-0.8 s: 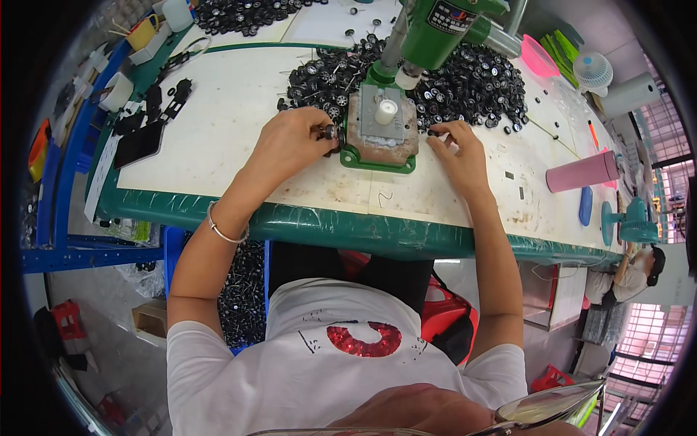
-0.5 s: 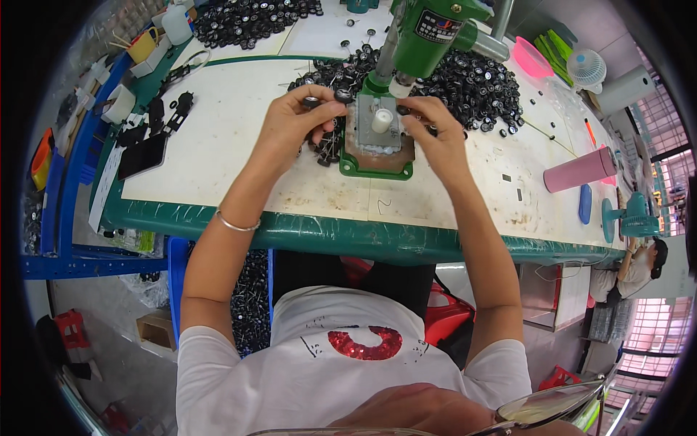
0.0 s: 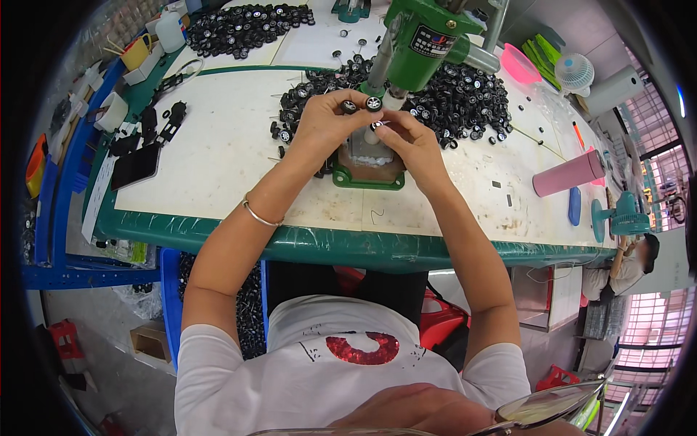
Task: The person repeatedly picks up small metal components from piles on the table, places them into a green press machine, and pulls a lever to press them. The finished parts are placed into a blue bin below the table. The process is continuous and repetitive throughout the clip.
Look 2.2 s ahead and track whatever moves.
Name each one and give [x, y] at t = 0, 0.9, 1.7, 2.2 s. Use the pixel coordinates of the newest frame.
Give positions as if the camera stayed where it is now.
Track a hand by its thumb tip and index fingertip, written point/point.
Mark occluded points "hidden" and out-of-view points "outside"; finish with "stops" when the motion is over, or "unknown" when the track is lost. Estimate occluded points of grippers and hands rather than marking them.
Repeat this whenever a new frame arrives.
metal press lever: [495, 24] [500, 34] [519, 49] [500, 36]
black wheel with metal axle: [348, 107] [363, 109] [360, 114] [357, 103]
left hand: [378, 116]/[373, 111] [393, 120]/[390, 115] [386, 126]/[387, 118] [382, 114]/[382, 97]
right hand: [383, 130]/[379, 113] outside [614, 33]/[596, 43] outside

